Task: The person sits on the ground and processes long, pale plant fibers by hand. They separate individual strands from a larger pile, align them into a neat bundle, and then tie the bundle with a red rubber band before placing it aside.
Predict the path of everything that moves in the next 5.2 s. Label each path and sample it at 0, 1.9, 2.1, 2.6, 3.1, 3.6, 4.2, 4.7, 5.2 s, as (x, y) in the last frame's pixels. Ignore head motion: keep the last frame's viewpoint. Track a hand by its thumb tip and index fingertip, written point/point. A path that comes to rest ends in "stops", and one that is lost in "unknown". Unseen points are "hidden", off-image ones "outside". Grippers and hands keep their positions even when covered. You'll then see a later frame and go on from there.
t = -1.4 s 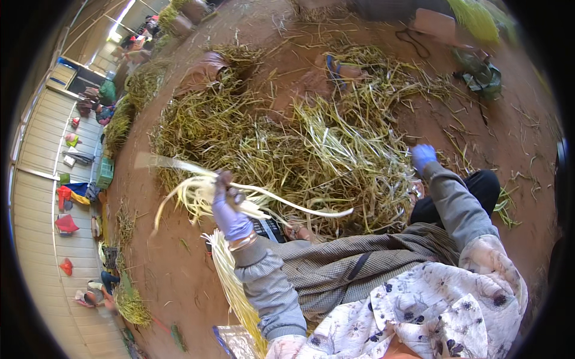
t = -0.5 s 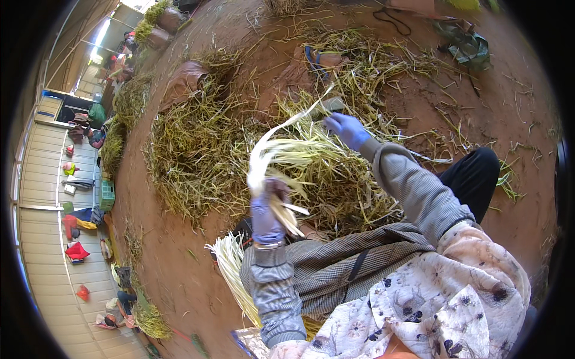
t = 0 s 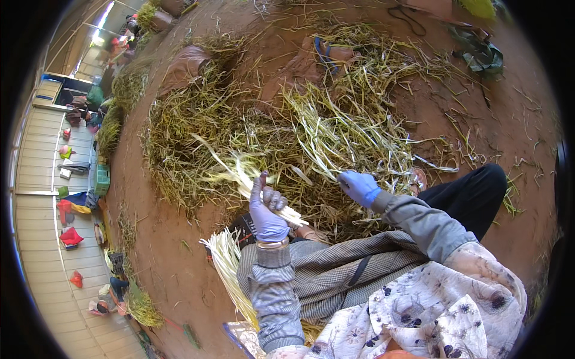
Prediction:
bundle of pale yellow stalks: (250, 184) (241, 187) (236, 192) (210, 207) (233, 195) (230, 198) (220, 192) (245, 192) (207, 216)
long pale stalk: (319, 157) (262, 164) (267, 163) (255, 208) (273, 201) (273, 201) (261, 196) (254, 189) hidden
left hand: (255, 180)/(265, 174) (247, 186)/(261, 181) (236, 188)/(249, 183) (219, 191)/(229, 189) (236, 187)/(243, 184) (231, 188)/(243, 179) (234, 184)/(242, 177) (250, 183)/(258, 179) (203, 203)/(210, 187)
right hand: (342, 184)/(341, 180) (288, 154)/(275, 165) (304, 183)/(308, 200) (367, 203)/(366, 195) (321, 212)/(325, 210) (314, 222)/(312, 218) (331, 172)/(332, 172) (294, 190)/(295, 196) (341, 172)/(341, 171)

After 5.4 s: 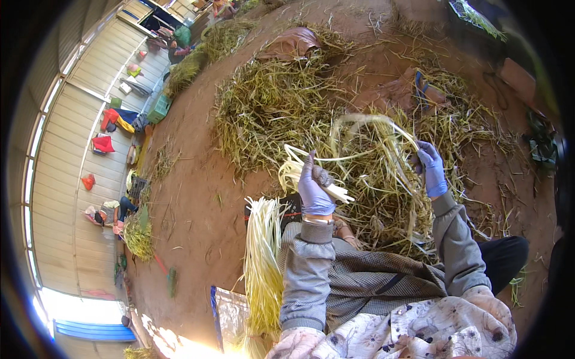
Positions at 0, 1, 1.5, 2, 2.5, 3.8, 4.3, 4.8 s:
bundle of pale yellow stalks: (296, 176) (352, 168) (360, 163) (275, 151) (326, 162) (357, 167) (359, 162) (364, 170)
long pale stalk: (382, 120) (370, 178) (383, 145) (328, 185) (360, 187) hidden hidden hidden
long pale stalk: hidden hidden hidden hidden hidden (421, 155) (409, 146) (381, 166)
left hand: (307, 157)/(315, 151) (371, 176)/(373, 176) (374, 175)/(371, 176) (267, 155)/(277, 157) (335, 155)/(340, 157) (345, 160)/(360, 162) (363, 157)/(370, 157) (377, 173)/(381, 175)
right hand: (417, 154)/(413, 152) (381, 209)/(372, 208) (377, 168)/(376, 170) (418, 227)/(418, 226) (388, 190)/(385, 171) (431, 179)/(432, 181) (415, 181)/(413, 179) (396, 197)/(403, 177)

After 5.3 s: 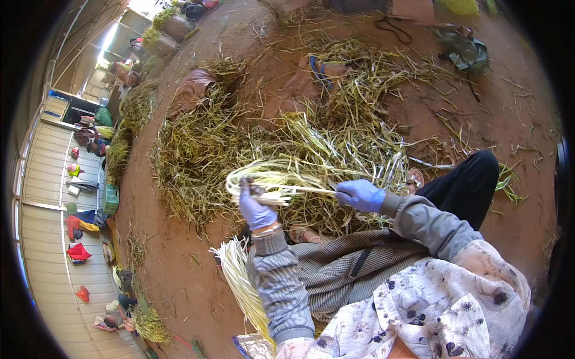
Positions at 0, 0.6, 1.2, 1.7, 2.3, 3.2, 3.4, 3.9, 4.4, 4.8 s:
bundle of pale yellow stalks: (256, 184) (240, 197) (299, 192) (249, 191) (285, 182) (236, 203) (299, 181) (318, 176) (270, 180) (243, 164)
long pale stalk: (283, 188) (282, 200) (292, 147) hidden hidden hidden hidden hidden hidden hidden
long pale stalk: hidden hidden hidden (334, 154) (314, 156) (281, 196) (290, 144) (336, 134) (321, 132) hidden
left hand: (240, 180)/(249, 180) (240, 184)/(248, 186) (313, 199)/(315, 198) (259, 187)/(269, 181) (301, 178)/(306, 179) (258, 190)/(264, 188) (325, 191)/(331, 192) (335, 196)/(336, 195) (250, 204)/(273, 203) (262, 179)/(269, 175)
right hand: (337, 196)/(340, 197) (337, 156)/(334, 142) (308, 157)/(303, 159) (363, 172)/(363, 169) (314, 184)/(314, 185) (388, 160)/(384, 156) (301, 161)/(304, 147) (336, 94)/(333, 97) (368, 77)/(363, 78) (359, 165)/(363, 164)

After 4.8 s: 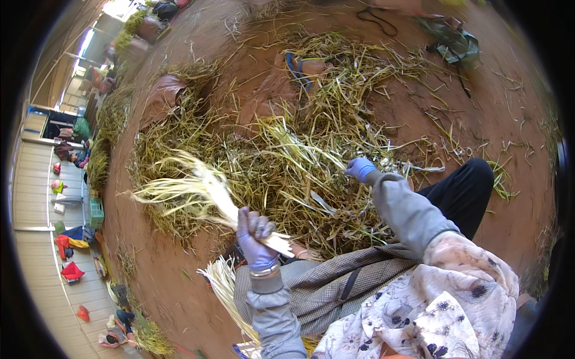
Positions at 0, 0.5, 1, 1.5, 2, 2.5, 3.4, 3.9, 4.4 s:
bundle of pale yellow stalks: (216, 197) (260, 191) (251, 208) (235, 209) (221, 225) (230, 228) (206, 215) (231, 214) (232, 217)
long pale stalk: (319, 153) (260, 139) (266, 196) (277, 211) (272, 214) (273, 216) hidden hidden hidden
long pale stalk: hidden hidden hidden hidden hidden hidden hidden (316, 165) (305, 182)
left hand: (238, 212)/(246, 207) (290, 190)/(287, 184) (268, 205)/(269, 202) (241, 204)/(246, 197) (206, 220)/(211, 213) (233, 212)/(240, 205) (223, 223)/(228, 217) (222, 216)/(236, 204) (223, 211)/(234, 205)
right hand: (343, 173)/(348, 170) (277, 183)/(282, 170) (282, 216)/(280, 204) (307, 214)/(308, 209) (360, 201)/(358, 197) (295, 224)/(288, 206) (350, 258)/(349, 250) (331, 166)/(328, 162) (319, 234)/(304, 216)

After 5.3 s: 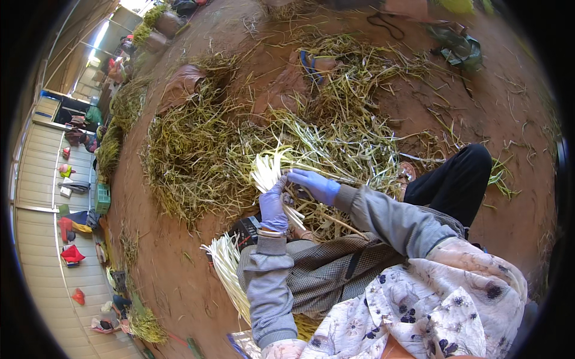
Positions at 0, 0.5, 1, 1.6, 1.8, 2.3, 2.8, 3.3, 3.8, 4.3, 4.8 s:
bundle of pale yellow stalks: (270, 180) (213, 194) (213, 197) (273, 179) (224, 182) (237, 190) (256, 174) (205, 206) (222, 193) (210, 204) (252, 182)
long pale stalk: (301, 169) (273, 183) (263, 205) (262, 131) (237, 126) hidden hidden hidden hidden hidden hidden
long pale stalk: hidden hidden hidden hidden (298, 164) (270, 161) (262, 144) (258, 194) (248, 185) (259, 185) (277, 147)
left hand: (282, 176)/(284, 175) (198, 192)/(204, 192) (196, 192)/(204, 193) (287, 180)/(292, 183) (229, 179)/(230, 175) (240, 172)/(246, 169) (275, 170)/(274, 168) (194, 194)/(198, 189) (223, 178)/(229, 174) (206, 187)/(211, 180) (264, 180)/(268, 178)
right hand: (288, 180)/(283, 175) (351, 158)/(349, 163) (367, 110)/(368, 106) (264, 151)/(262, 155) (321, 170)/(321, 168) (309, 191)/(303, 185) (281, 178)/(279, 178) (347, 194)/(348, 190) (279, 182)/(274, 174) (408, 165)/(409, 161) (276, 166)/(276, 168)

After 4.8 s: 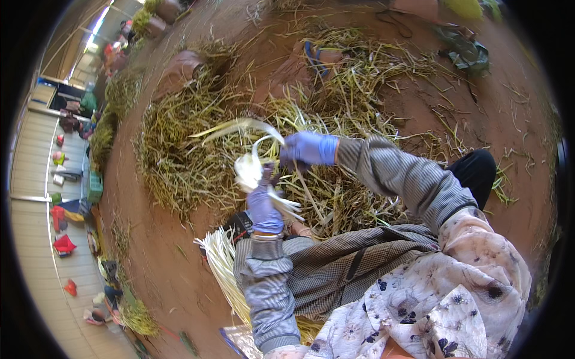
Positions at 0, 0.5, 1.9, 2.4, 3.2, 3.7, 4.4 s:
bundle of pale yellow stalks: (252, 176) (220, 167) (263, 165) (235, 175) (186, 162) (154, 198) (241, 178)
long pale stalk: hidden (310, 134) (288, 155) (259, 147) hidden hidden hidden
left hand: (265, 174)/(269, 172) (241, 173)/(239, 170) (286, 169)/(287, 160) (249, 192)/(244, 192) (181, 209)/(176, 195) (116, 225)/(110, 198) (204, 179)/(211, 193)
right hand: (279, 160)/(279, 162) (320, 153)/(322, 148) (292, 181)/(288, 176) (440, 96)/(436, 91) (324, 180)/(325, 172) (347, 152)/(349, 154) (321, 190)/(325, 183)

